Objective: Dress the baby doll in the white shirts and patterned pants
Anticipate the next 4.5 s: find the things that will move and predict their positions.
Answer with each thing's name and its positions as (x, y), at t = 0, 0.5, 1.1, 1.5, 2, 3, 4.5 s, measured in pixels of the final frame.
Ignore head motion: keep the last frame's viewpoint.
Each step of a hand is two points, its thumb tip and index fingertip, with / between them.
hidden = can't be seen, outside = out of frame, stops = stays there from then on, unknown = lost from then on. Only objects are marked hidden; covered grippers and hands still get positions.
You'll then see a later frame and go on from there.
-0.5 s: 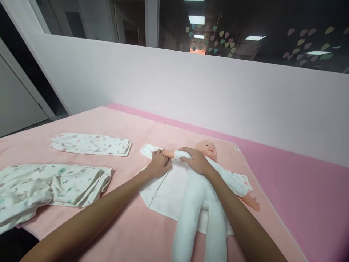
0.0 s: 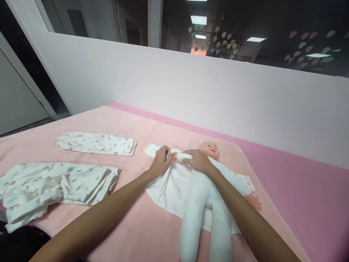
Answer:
baby doll with white cloth body: (207, 186) (207, 184) (193, 180) (184, 178) (184, 181) (183, 184) (185, 179)
white open-front baby shirt: (180, 186) (182, 184) (212, 193) (202, 194) (199, 194) (192, 192) (201, 188)
left hand: (171, 153)/(169, 154) (174, 157)/(173, 157) (178, 151)/(176, 153) (180, 152)/(177, 154) (184, 148)/(178, 152) (212, 170)/(211, 164) (158, 162)/(162, 153)
right hand: (184, 159)/(181, 158) (219, 166)/(210, 156) (214, 172)/(209, 162) (205, 170)/(202, 158) (224, 177)/(220, 178) (212, 180)/(218, 181) (229, 191)/(226, 177)

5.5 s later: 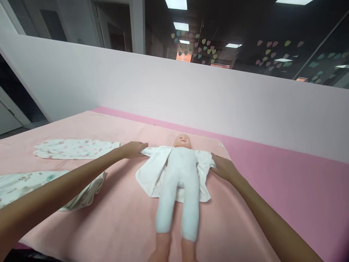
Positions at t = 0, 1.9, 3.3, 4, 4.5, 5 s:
baby doll with white cloth body: (182, 171) (186, 170) (186, 170) (186, 170) (187, 169) (184, 164)
white open-front baby shirt: (161, 169) (165, 168) (166, 170) (166, 168) (166, 170) (166, 161)
left hand: (149, 157)/(146, 151) (156, 166)/(155, 163) (175, 146)/(171, 148) (173, 141)/(171, 143) (166, 155)/(166, 151) (159, 144)/(153, 147)
right hand: (209, 164)/(206, 160) (211, 180)/(204, 178) (208, 153)/(211, 159) (206, 153)/(207, 154) (199, 159)/(196, 152) (203, 158)/(205, 157)

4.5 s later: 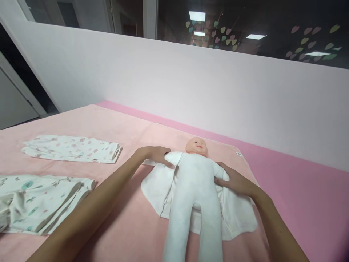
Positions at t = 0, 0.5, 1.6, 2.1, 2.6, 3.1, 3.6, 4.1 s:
baby doll with white cloth body: (196, 186) (193, 179) stops
white open-front baby shirt: (169, 180) (170, 169) (166, 174) stops
left hand: (171, 165)/(171, 159) (163, 149)/(156, 151) (113, 157)/(110, 156) unknown
right hand: (213, 176)/(209, 164) (219, 173)/(220, 171) unknown

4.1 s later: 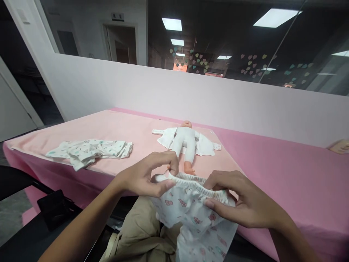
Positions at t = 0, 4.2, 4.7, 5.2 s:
white baby pants with pink pattern: (196, 215) (185, 149) (177, 165) (182, 155)
left hand: (177, 184)/(171, 178) (176, 143)/(175, 146) unknown
right hand: (207, 198)/(209, 199) (190, 144)/(186, 140) (178, 163)/(177, 155) (182, 153)/(181, 150)

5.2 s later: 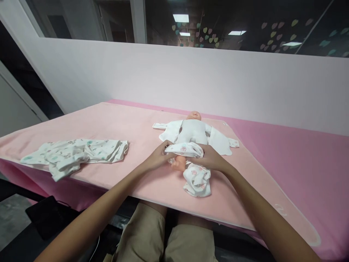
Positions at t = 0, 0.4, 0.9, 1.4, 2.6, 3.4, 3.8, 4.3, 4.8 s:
left hand: (178, 153)/(177, 149) (187, 147)/(182, 149) (197, 151)/(196, 149) (193, 142)/(191, 146) (192, 156)/(191, 154) (194, 152)/(194, 151) (192, 151)/(195, 148) (189, 153)/(195, 151) (187, 160)/(191, 155)
right hand: (191, 158)/(189, 152) (198, 142)/(192, 150) (201, 144)/(201, 145) (197, 152)/(195, 155) (200, 146)/(193, 149) (196, 167)/(190, 162) (196, 163)/(189, 161) (197, 157)/(189, 154) (200, 153)/(190, 150)

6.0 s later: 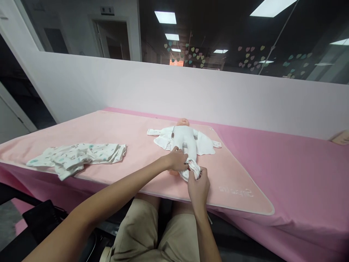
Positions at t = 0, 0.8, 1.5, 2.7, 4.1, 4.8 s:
white baby pants with pink pattern: (190, 170) (185, 165) (183, 158) (182, 150) (182, 149) (183, 146)
left hand: (189, 165)/(184, 163) (184, 157)/(191, 155) (181, 159)/(189, 150) (171, 133)/(170, 138) (176, 128)/(174, 134) (186, 126)/(181, 128)
right hand: (192, 171)/(194, 169) (194, 165)/(190, 163) (191, 160)/(192, 158) (195, 139)/(198, 145) (192, 132)/(196, 137) (186, 126)/(191, 131)

